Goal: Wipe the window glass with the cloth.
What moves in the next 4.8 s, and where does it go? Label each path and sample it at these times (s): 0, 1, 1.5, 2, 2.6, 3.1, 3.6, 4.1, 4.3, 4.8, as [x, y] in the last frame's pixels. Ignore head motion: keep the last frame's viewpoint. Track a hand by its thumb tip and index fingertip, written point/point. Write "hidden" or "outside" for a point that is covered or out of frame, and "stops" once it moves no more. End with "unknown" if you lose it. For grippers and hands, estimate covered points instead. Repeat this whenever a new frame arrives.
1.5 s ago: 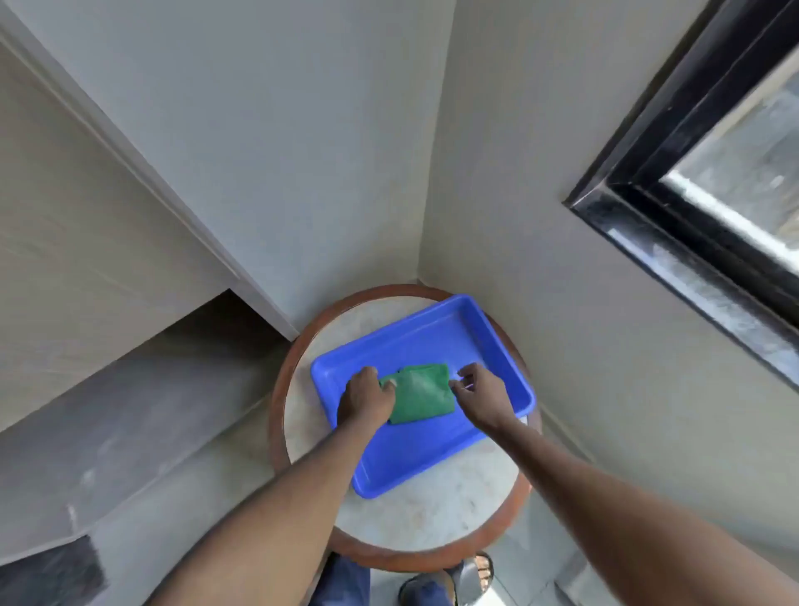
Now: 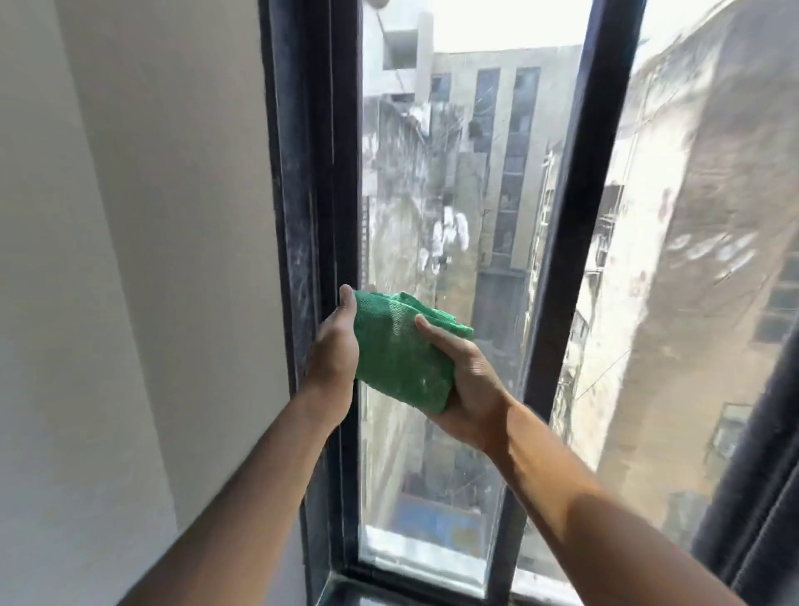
green cloth: [406, 350] [421, 223] [433, 168] [515, 99] [491, 164] [531, 360] [630, 285] [783, 231] [608, 369] [601, 342]
left hand: [350, 280]/[386, 294] [363, 243]/[344, 203] [365, 246]/[347, 201] [366, 249]/[345, 203] [370, 249]/[347, 200] [472, 215]/[466, 165] [569, 232]/[589, 184] [555, 229]/[575, 183] stops
right hand: [421, 320]/[399, 309] [392, 298]/[394, 246] [408, 222]/[415, 166] [480, 178]/[504, 109] [481, 213]/[476, 153] [562, 380]/[529, 355] [664, 304]/[659, 246] [711, 274]/[773, 213] [632, 405]/[597, 367] [620, 349]/[582, 321]

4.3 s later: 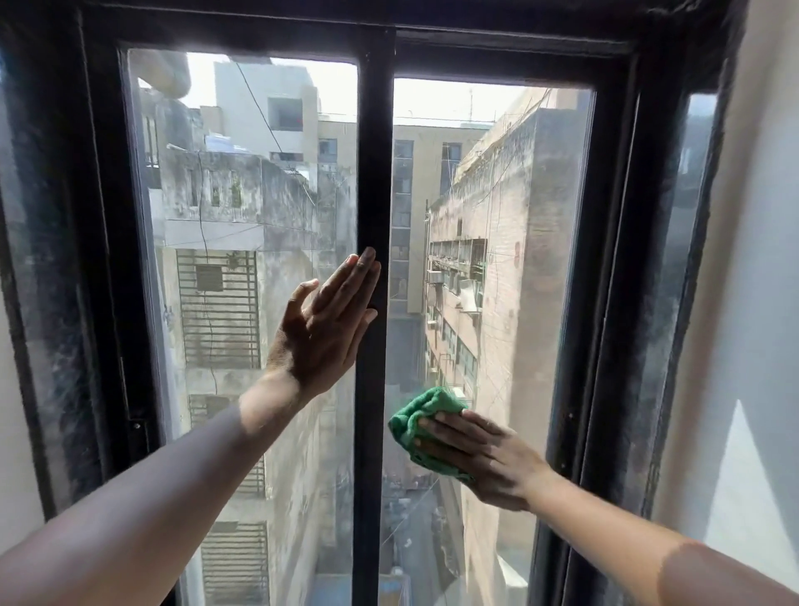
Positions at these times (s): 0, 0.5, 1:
green cloth: [432, 430] [419, 407] [437, 446]
right hand: [456, 461]/[419, 431] [438, 410]/[397, 390] [465, 476]/[426, 452]

